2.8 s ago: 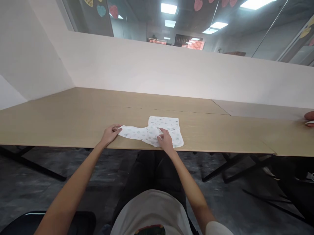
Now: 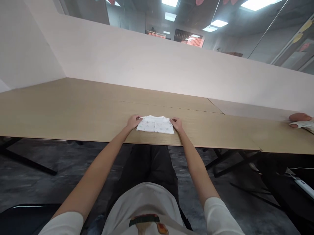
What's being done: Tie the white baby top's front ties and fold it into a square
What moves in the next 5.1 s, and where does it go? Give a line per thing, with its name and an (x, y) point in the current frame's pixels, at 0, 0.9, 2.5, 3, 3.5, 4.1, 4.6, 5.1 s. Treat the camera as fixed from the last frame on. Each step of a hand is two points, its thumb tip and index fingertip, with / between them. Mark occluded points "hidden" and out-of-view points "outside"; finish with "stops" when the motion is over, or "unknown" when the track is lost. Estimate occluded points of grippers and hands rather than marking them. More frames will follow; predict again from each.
left hand: (142, 119)/(142, 119) (129, 112)/(132, 110) (142, 111)/(140, 111) (125, 117)/(122, 118) (123, 113)/(119, 113) (139, 114)/(140, 115) (153, 117)/(153, 118) (153, 117)/(153, 119)
right hand: (170, 120)/(170, 120) (187, 119)/(184, 118) (173, 112)/(175, 113) (187, 124)/(187, 122) (191, 119)/(188, 117) (168, 116)/(166, 114) (156, 117)/(155, 117) (156, 118)/(154, 117)

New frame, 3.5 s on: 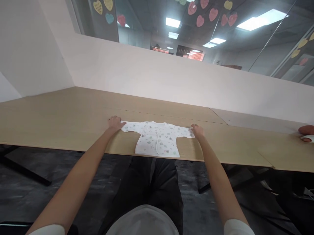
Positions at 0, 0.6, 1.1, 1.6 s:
left hand: (125, 123)/(121, 122) (141, 124)/(142, 124) (155, 127)/(155, 128) (155, 127)/(155, 128)
right hand: (194, 130)/(191, 127) (171, 126)/(168, 124) (158, 127)/(157, 127) (158, 128)/(156, 127)

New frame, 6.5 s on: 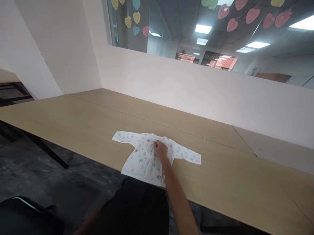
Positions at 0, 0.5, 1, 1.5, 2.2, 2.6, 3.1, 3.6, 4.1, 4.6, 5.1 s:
right hand: (156, 144)/(154, 145) (161, 144)/(158, 142) (161, 144)/(158, 142) (160, 144)/(158, 142) (160, 145)/(157, 145) (160, 145)/(158, 145) (160, 144)/(160, 142) (164, 142)/(164, 140) (161, 147)/(159, 144) (160, 149)/(159, 145) (161, 147)/(161, 144)

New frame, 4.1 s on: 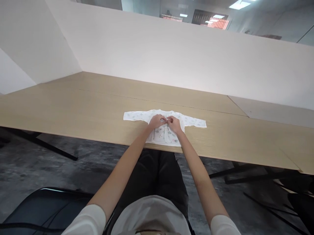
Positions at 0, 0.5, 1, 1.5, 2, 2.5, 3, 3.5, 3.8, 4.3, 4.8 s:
left hand: (166, 122)/(166, 122) (165, 121)/(165, 123) (166, 120)/(166, 122) (166, 122)/(166, 124) (166, 129)/(166, 130) (166, 130)/(166, 131) (166, 130)/(167, 131) (166, 131)/(166, 132) (167, 129)/(167, 131) (162, 123)/(165, 120) unknown
right hand: (169, 121)/(166, 119) (168, 123)/(166, 120) (169, 121)/(169, 118) (169, 120)/(171, 117) (171, 124)/(170, 121) (168, 130)/(169, 129) (169, 131)/(170, 128) (170, 131)/(171, 129) (170, 129)/(170, 127) (171, 131)/(169, 127) (167, 118)/(166, 118)

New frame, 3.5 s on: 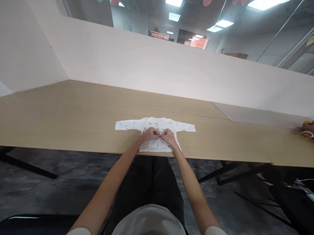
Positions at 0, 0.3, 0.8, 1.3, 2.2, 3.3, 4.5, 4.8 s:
left hand: (158, 137)/(159, 138) (159, 135)/(160, 137) (155, 129)/(157, 127) unknown
right hand: (162, 137)/(164, 135) (162, 135)/(163, 133) (164, 137)/(161, 133) (159, 125)/(159, 124) (162, 125)/(159, 124) (160, 124)/(159, 125) (160, 129)/(160, 128) (159, 127)/(160, 130)

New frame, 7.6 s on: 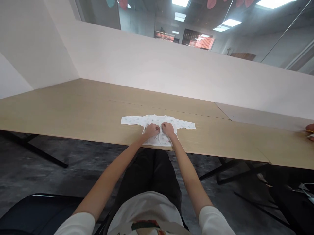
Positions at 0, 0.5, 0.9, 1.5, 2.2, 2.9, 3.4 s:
right hand: (163, 126)/(161, 128) (160, 130)/(161, 131) (163, 132)/(162, 131) (163, 130)/(163, 129) (163, 131)/(161, 129) stops

